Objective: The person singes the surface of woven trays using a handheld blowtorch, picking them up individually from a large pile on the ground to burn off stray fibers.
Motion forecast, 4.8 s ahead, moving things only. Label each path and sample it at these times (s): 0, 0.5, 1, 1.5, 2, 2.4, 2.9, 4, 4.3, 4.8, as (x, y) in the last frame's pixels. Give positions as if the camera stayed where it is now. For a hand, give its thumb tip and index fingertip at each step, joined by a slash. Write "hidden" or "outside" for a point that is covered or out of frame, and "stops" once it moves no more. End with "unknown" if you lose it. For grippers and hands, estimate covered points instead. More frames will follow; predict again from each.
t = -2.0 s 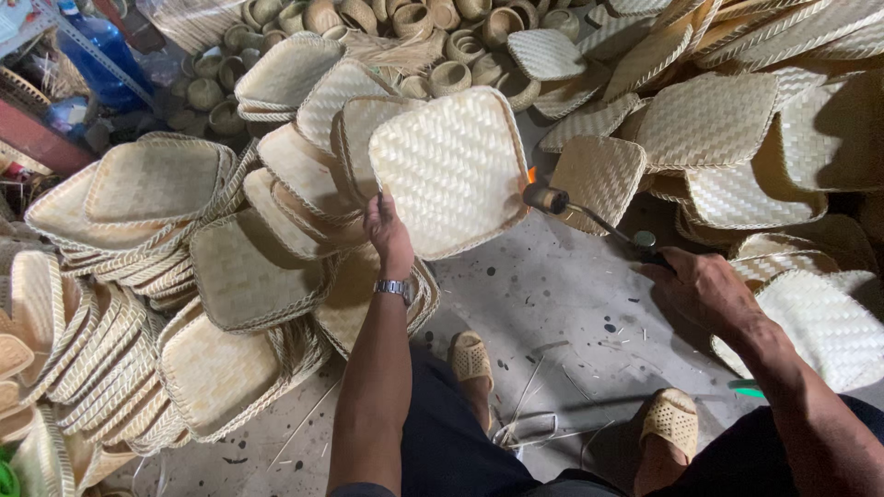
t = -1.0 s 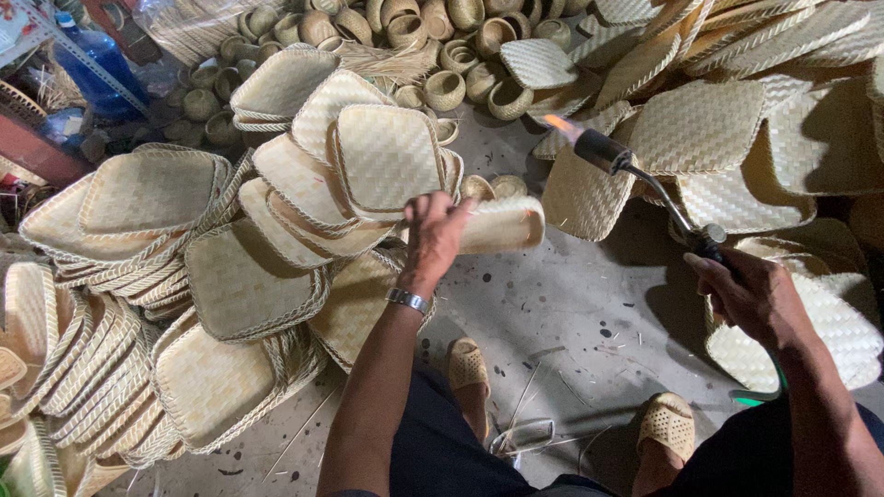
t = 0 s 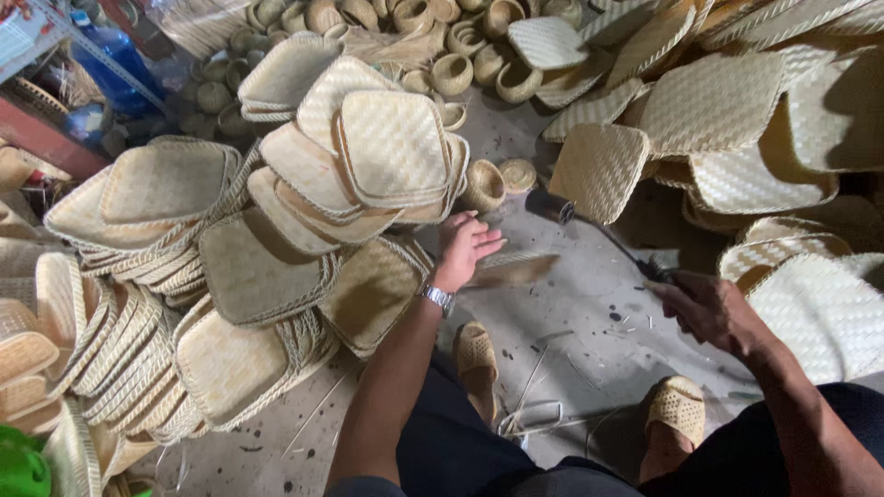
handheld gas blowtorch: (619, 246) (704, 177) (702, 178) (688, 183) (709, 200) (717, 207) (635, 209) (603, 200) (627, 206) (620, 231)
square woven bamboo tray: (508, 271) (487, 260) (487, 260) (467, 232) (532, 235) (545, 180) (486, 203) (485, 187) (477, 179) (468, 170)
left hand: (484, 220)/(479, 211) (490, 275)/(476, 286) (464, 326)/(496, 328) (462, 300)/(473, 294) (515, 270)/(525, 270) (506, 197)/(505, 204) (436, 199)/(440, 207) (416, 195)/(429, 202) (405, 195)/(418, 213) (399, 195)/(406, 193)
right hand: (660, 290)/(666, 307) (721, 243)/(718, 267) (727, 251)/(720, 278) (708, 253)/(708, 269) (732, 273)/(730, 278) (747, 275)/(749, 301) (679, 266)/(690, 288) (649, 260)/(647, 277) (666, 259)/(676, 281) (663, 288)/(663, 299)

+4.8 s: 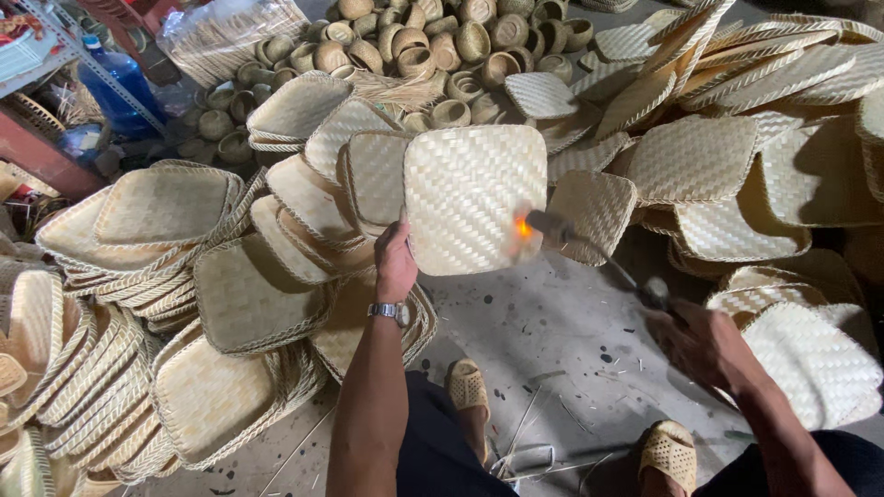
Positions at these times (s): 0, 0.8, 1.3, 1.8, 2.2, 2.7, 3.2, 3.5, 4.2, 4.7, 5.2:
handheld gas blowtorch: (610, 262) (682, 189) (653, 210) (700, 197) (591, 253) (580, 271) (599, 275) (608, 262) (614, 259) (625, 250) (620, 230)
square woven bamboo tray: (475, 199) (557, 202) (601, 298) (555, 256) (519, 218) (489, 196) (451, 180) (452, 180) (454, 201) (465, 220) (473, 228)
left hand: (403, 219)/(410, 218) (464, 232)/(478, 218) (499, 223)/(499, 205) (490, 228)/(499, 235) (462, 221)/(473, 221) (435, 216)/(446, 206) (395, 215)/(407, 201) (384, 215)/(397, 206) (386, 218)/(399, 206) (395, 221)/(408, 211) (406, 225)/(418, 218)
right hand: (651, 317)/(650, 327) (659, 254)/(658, 269) (678, 295)/(672, 277) (719, 266)/(725, 278) (640, 318)/(629, 309) (620, 326)/(620, 316) (628, 321)/(624, 315) (645, 314)/(644, 317) (655, 308)/(653, 312) (661, 297)/(668, 313) (657, 282)/(650, 283)

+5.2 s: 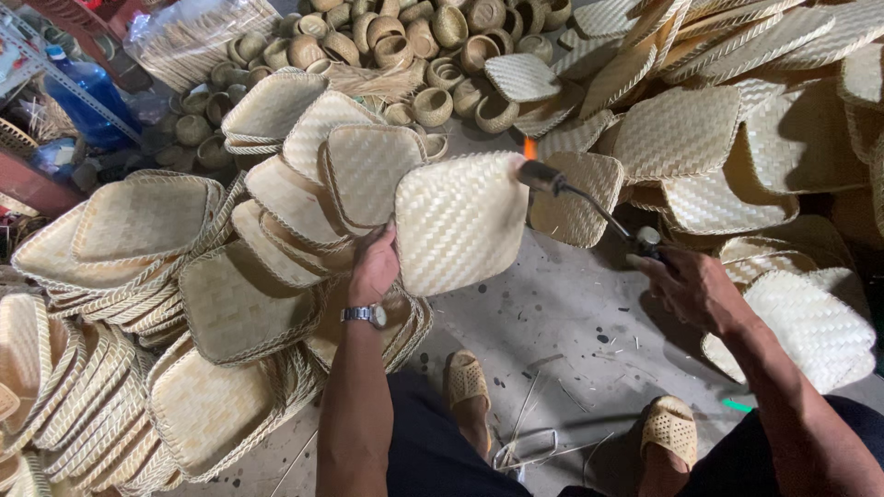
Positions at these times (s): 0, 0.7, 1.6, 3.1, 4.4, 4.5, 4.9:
handheld gas blowtorch: (605, 215) (598, 268) outside (732, 198) (601, 275) (610, 268) (607, 252)
square woven bamboo tray: (461, 222) (464, 219) (762, 15) stops
square woven bamboo tray: (373, 171) (373, 171) (373, 171) (410, 194) (460, 162) (458, 163) (463, 170)
left hand: (391, 224)/(402, 216) (398, 223)/(416, 213) (544, 250)/(536, 252) (379, 234)/(367, 230) (395, 204)/(393, 190) stops
right hand: (644, 265)/(638, 267) (641, 314)/(639, 305) outside/(878, 315) (735, 268)/(735, 293) (651, 322)/(652, 304) (648, 318)/(651, 297) (650, 298)/(654, 291)

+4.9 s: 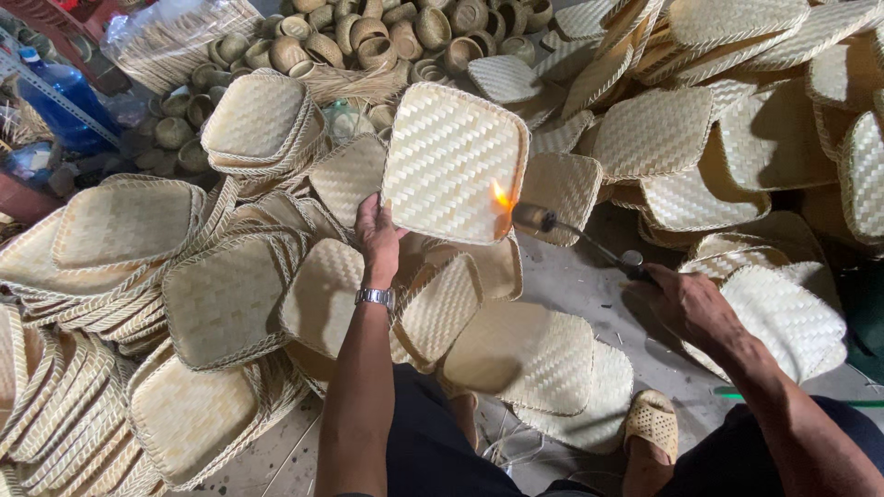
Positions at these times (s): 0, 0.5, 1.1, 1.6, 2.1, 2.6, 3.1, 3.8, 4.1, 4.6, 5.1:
handheld gas blowtorch: (594, 243) (610, 200) (599, 243) (616, 197) (575, 174) (634, 162) (686, 149) (627, 192) (614, 223) (564, 256) (544, 287)
square woven bamboo tray: (454, 164) (456, 173) (456, 171) (467, 185) (485, 208) (497, 189) (553, 188) (556, 301) (520, 247) (486, 191) (440, 160)
left hand: (386, 205)/(382, 192) (386, 207)/(386, 194) (386, 208)/(386, 194) (396, 210)/(395, 196) (417, 215)/(417, 198) (416, 213)/(417, 201) (465, 234)/(467, 220) (499, 234)/(501, 228) (459, 221)/(466, 218) (422, 211)/(426, 203) (386, 206)/(390, 192)
right hand: (635, 286)/(638, 280) (640, 246)/(651, 247) (637, 278)/(639, 281) (644, 235)/(662, 261) (609, 218)/(620, 239) (625, 230)/(638, 253) (628, 229)/(642, 236) (637, 274)/(650, 271) (646, 280)/(640, 277) (593, 313)/(601, 301) (585, 324)/(589, 314)

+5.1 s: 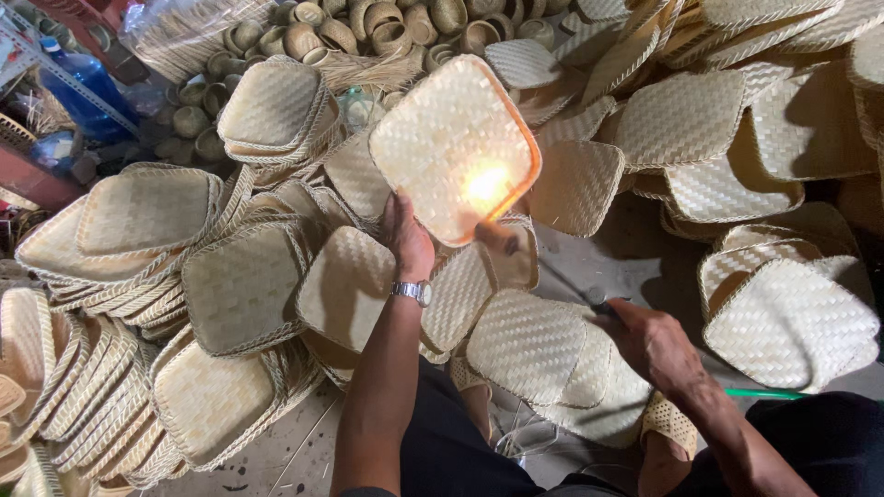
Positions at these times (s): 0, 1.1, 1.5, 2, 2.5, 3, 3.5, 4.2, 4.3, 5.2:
handheld gas blowtorch: (559, 280) (577, 245) (616, 237) (627, 222) (628, 210) (589, 244) (577, 242) (675, 167) (662, 168) (568, 221)
square woven bamboo tray: (454, 149) (463, 159) (453, 153) (460, 173) (471, 198) (490, 207) (501, 217) (508, 228) (522, 244) (555, 278)
left hand: (400, 196)/(404, 182) (402, 197)/(407, 183) (392, 196)/(397, 180) (394, 193)/(399, 179) (403, 195)/(404, 193) (421, 197)/(420, 190) (440, 201)/(440, 194) (448, 209)/(450, 198) (466, 214)/(467, 202) (544, 245)/(542, 244)
right hand: (601, 319)/(605, 308) (616, 289)/(623, 281) (649, 294)/(651, 292) (668, 277)/(671, 277) (666, 266)/(678, 271) (645, 284)/(636, 278) (625, 288)/(623, 274) (665, 250)/(676, 261) (653, 252)/(669, 260) (588, 291)/(607, 272)

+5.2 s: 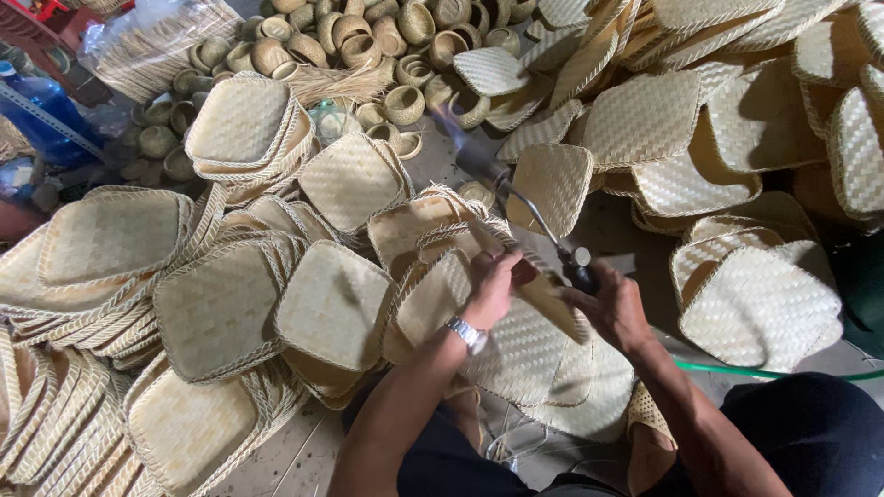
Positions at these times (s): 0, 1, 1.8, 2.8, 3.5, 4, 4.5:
handheld gas blowtorch: (541, 224) (577, 223) (584, 224) (583, 217) (563, 215) (599, 166) (583, 232)
square woven bamboo tray: (532, 280) (458, 215) (465, 207) (455, 185) (454, 176) (455, 179) (429, 168)
left hand: (520, 249)/(518, 248) (417, 227)/(423, 217) (398, 223)/(400, 212) (379, 213)/(390, 202) (393, 208)/(399, 199) (383, 207)/(394, 198) (370, 207)/(379, 193)
right hand: (565, 291)/(581, 272) (616, 266)/(617, 296) (620, 272)/(626, 301) (626, 261)/(633, 284) (603, 256)/(600, 267) (633, 209)/(645, 232) (624, 276)/(629, 291)

